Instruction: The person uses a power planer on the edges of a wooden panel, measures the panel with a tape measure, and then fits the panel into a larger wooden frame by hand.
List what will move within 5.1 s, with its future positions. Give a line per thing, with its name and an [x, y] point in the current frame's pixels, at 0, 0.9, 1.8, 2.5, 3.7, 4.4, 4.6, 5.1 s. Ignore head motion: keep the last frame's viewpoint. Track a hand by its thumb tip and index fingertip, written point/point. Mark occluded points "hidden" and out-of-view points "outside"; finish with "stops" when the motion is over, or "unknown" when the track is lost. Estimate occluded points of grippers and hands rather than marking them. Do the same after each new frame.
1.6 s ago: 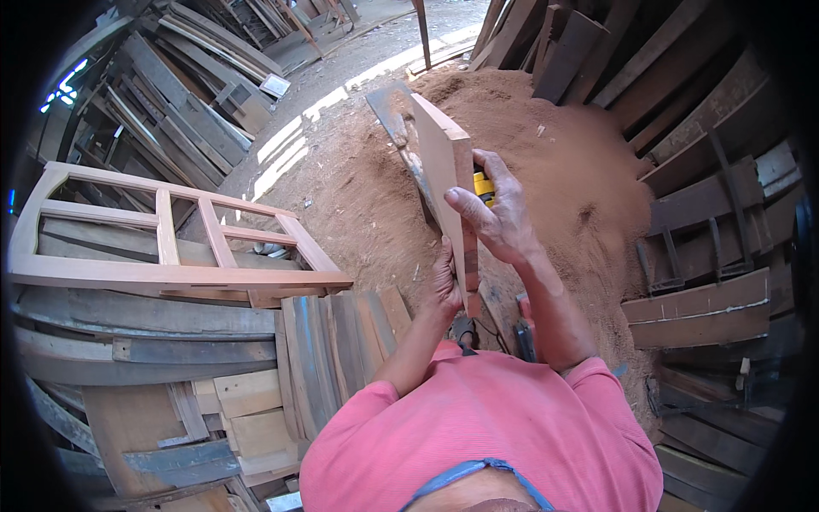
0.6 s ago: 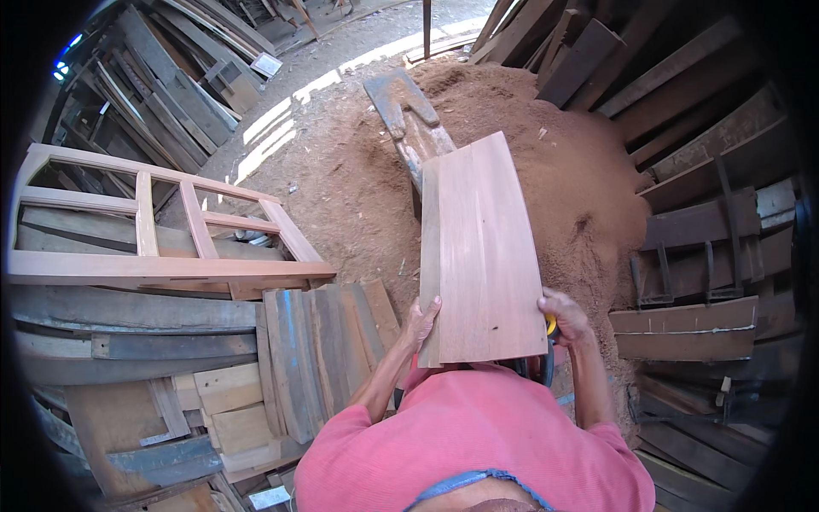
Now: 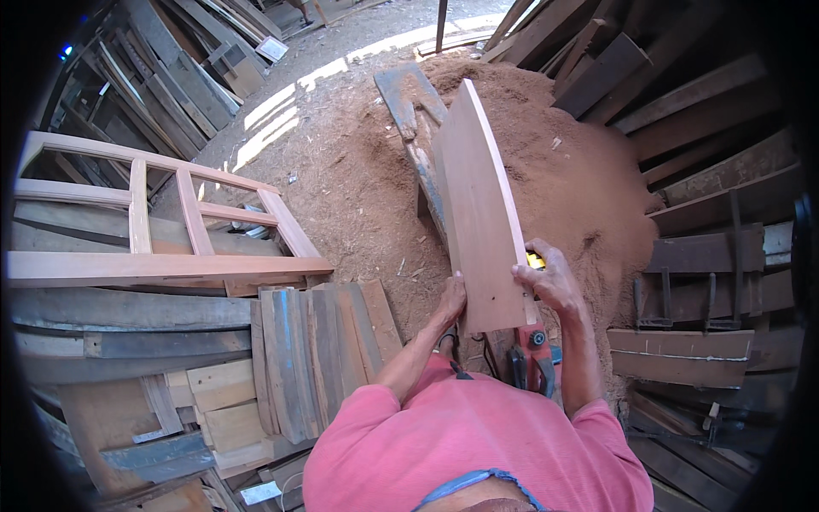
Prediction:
light wooden panel: [480, 211] [452, 171] [447, 152] [444, 156] [451, 177] [444, 155] [443, 147] [459, 195]
yellow tape measure: [535, 261] [590, 337] [553, 422] [553, 422] [553, 422] hidden hidden hidden
red power planer: [535, 356] [535, 356] [542, 365] [568, 327] [459, 139] [509, 301] [491, 250] [423, 94]
left hand: [460, 274]/[467, 275] [491, 269]/[465, 227] [482, 252]/[458, 216] [483, 253]/[459, 220] [494, 262]/[463, 225] [492, 264]/[482, 237] [494, 270]/[485, 242] [494, 274]/[463, 237]
right hand: [514, 273]/[517, 260] [580, 333]/[593, 322] [533, 384]/[539, 368] [580, 289]/[558, 285] [460, 98]/[456, 120] [512, 276]/[505, 290] [499, 235]/[496, 255] [434, 74]/[431, 91]

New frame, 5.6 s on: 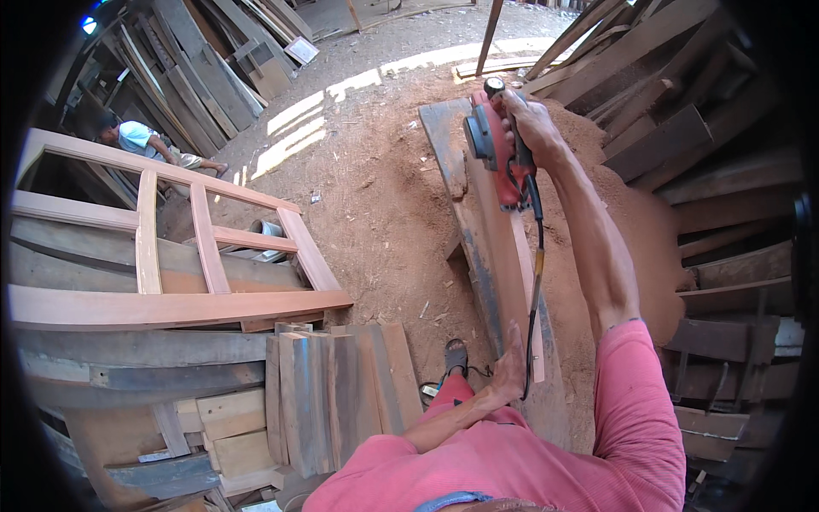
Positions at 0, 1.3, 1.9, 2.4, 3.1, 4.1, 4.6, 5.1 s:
light wooden panel: [507, 243] [490, 244] [509, 260] [499, 238] [485, 186] [503, 244] [498, 237] [500, 226]
red power planer: [500, 145] [561, 426] [603, 461] [565, 488] [539, 337] [502, 116] [577, 192] [592, 399]
left hand: [528, 362]/[508, 326] [510, 220]/[497, 179] [531, 351]/[512, 318] [523, 347]/[520, 324] [531, 359]/[517, 324] [529, 368]/[509, 334] [525, 364]/[505, 329] [505, 332]/[487, 285]
right hand: [509, 95]/[499, 114] [554, 386]/[548, 393] [616, 391]/[598, 387] [571, 426]/[557, 420] [535, 243]/[526, 256] [500, 80]/[494, 94] [583, 151]/[565, 160] [585, 359]/[581, 369]

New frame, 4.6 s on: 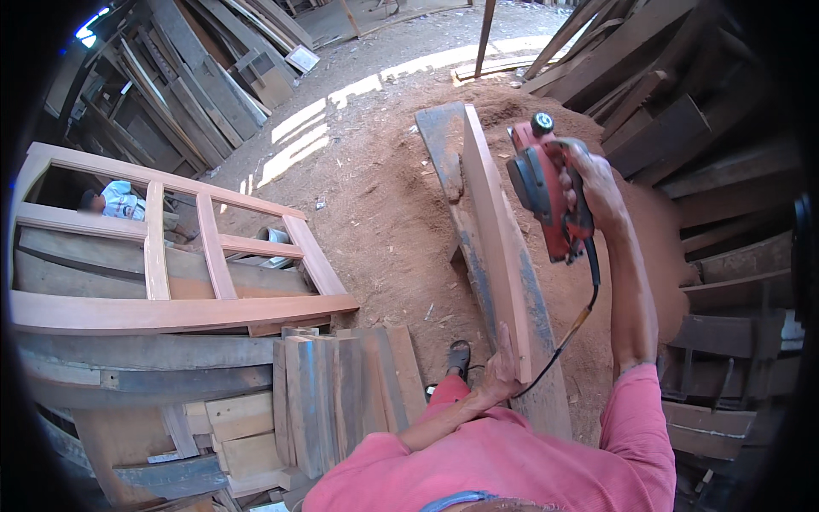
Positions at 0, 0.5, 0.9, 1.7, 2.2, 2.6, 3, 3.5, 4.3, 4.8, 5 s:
light wooden panel: [494, 237] [495, 236] [489, 225] [485, 272] [456, 308] [455, 309] [464, 305] [464, 352] [480, 315] stops
red power planer: [550, 188] [578, 380] [554, 381] [550, 384] [547, 390] stops
left hand: [523, 363]/[502, 328] [498, 330]/[476, 283] [475, 217]/[455, 161] [464, 292]/[408, 239] [398, 340]/[368, 302] [405, 345]/[397, 316] [424, 357]/[416, 329] [394, 413]/[422, 390] [420, 362]/[432, 356] [420, 330]/[419, 305] [422, 320]/[419, 295]
right hand: [572, 147]/[554, 158] [583, 358]/[579, 368] [556, 367]/[555, 377] [550, 375]/[548, 385] [547, 385]/[548, 393] [554, 385]/[565, 376] [537, 322]/[515, 324] [522, 377]/[516, 376] [589, 383]/[592, 373] [554, 463]/[558, 468] [550, 471]/[555, 478]

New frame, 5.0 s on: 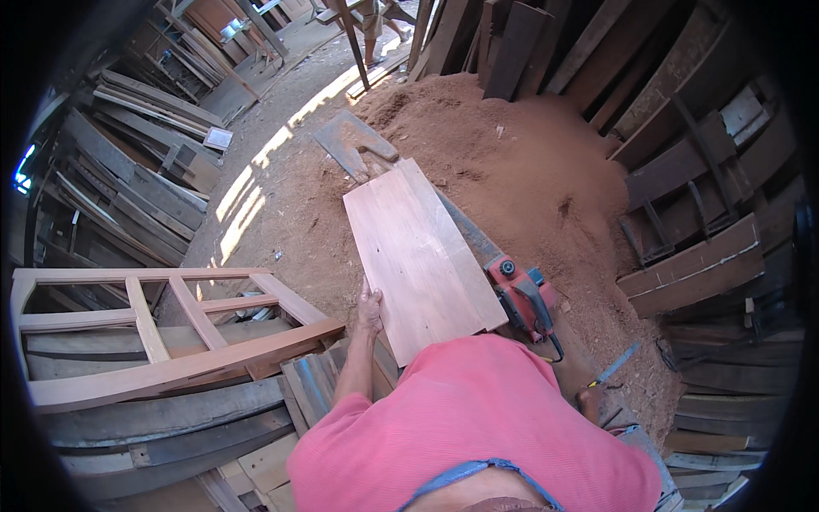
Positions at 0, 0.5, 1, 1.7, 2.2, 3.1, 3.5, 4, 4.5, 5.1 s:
yellow tape measure: [591, 385] [603, 299] [459, 273] [493, 248] [501, 252] [527, 243] [495, 216] [468, 167] [465, 167] [493, 205]
left hand: [380, 290]/[371, 272] [390, 297]/[375, 284] [443, 280]/[448, 277] [375, 306]/[377, 309] [374, 310]/[374, 314] [374, 312]/[373, 316] [361, 266]/[361, 269] [349, 222]/[350, 224] [349, 221]/[351, 225] [378, 329]/[399, 324]
right hand: [583, 384]/[593, 390] [614, 286]/[604, 292] [454, 281]/[456, 246] [497, 258]/[482, 242] [509, 263]/[491, 248] [531, 252]/[517, 240] [496, 221]/[488, 213] [467, 176]/[461, 167] [462, 173]/[458, 166] [491, 211]/[486, 208]

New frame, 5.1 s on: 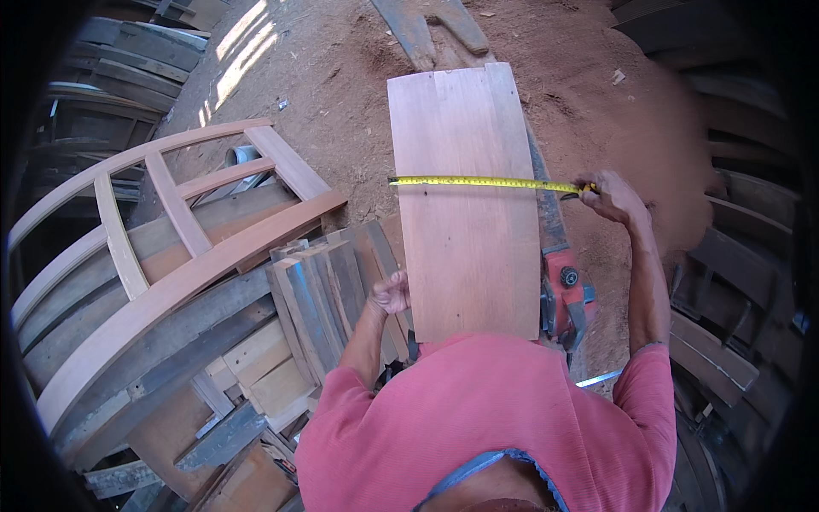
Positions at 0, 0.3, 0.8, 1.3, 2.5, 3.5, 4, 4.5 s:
light wooden panel: [466, 205] [468, 200] [471, 212] [470, 211] [478, 216] [507, 191] [505, 192] [489, 230]
yellow tape measure: [590, 189] [585, 287] [602, 311] [601, 308] [569, 362] stops
left hand: [396, 275]/[421, 268] [427, 313]/[439, 299] [394, 300]/[430, 287] [398, 296]/[426, 284] [425, 312]/[434, 288] [514, 359]/[499, 312] [528, 326]/[504, 286] [540, 262]/[498, 140]
right hand: [586, 198]/[579, 184] [588, 284]/[582, 266] [599, 301]/[593, 282] [596, 300]/[591, 281] [575, 338]/[586, 329] [507, 259]/[522, 235] [542, 280]/[523, 240] [498, 334]/[522, 285]

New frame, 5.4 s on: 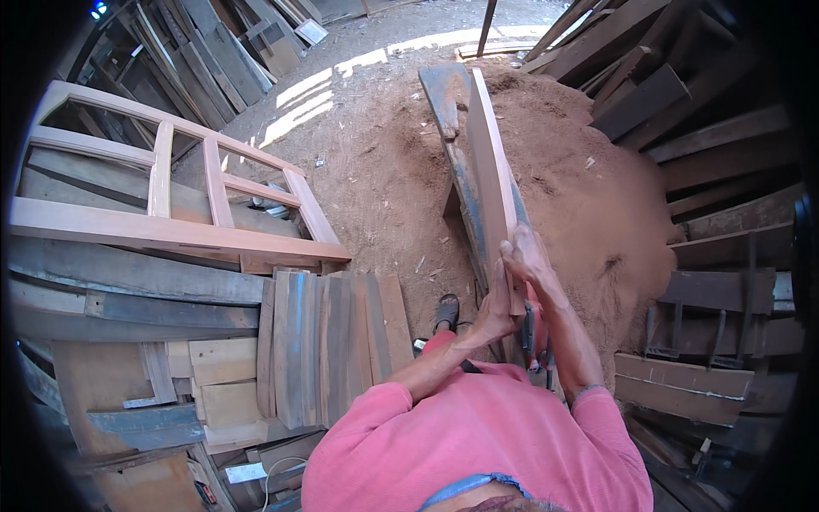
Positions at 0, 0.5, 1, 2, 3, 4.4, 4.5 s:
light wooden panel: [491, 186] [487, 165] [487, 165] [488, 166] [486, 187] [490, 166] [491, 165]
red power planer: [534, 330] [534, 330] [548, 321] [536, 305] [500, 118] [494, 63] [530, 100]
left hand: [523, 299]/[501, 257] [515, 267]/[491, 226] [514, 268]/[489, 224] [518, 265]/[519, 253] [518, 283]/[497, 240] stops
right hand: [506, 242]/[515, 240] [553, 279]/[560, 273] [546, 318]/[544, 315] [552, 289]/[538, 300] [512, 102]/[504, 119] [521, 45]/[509, 57] [558, 91]/[545, 103]

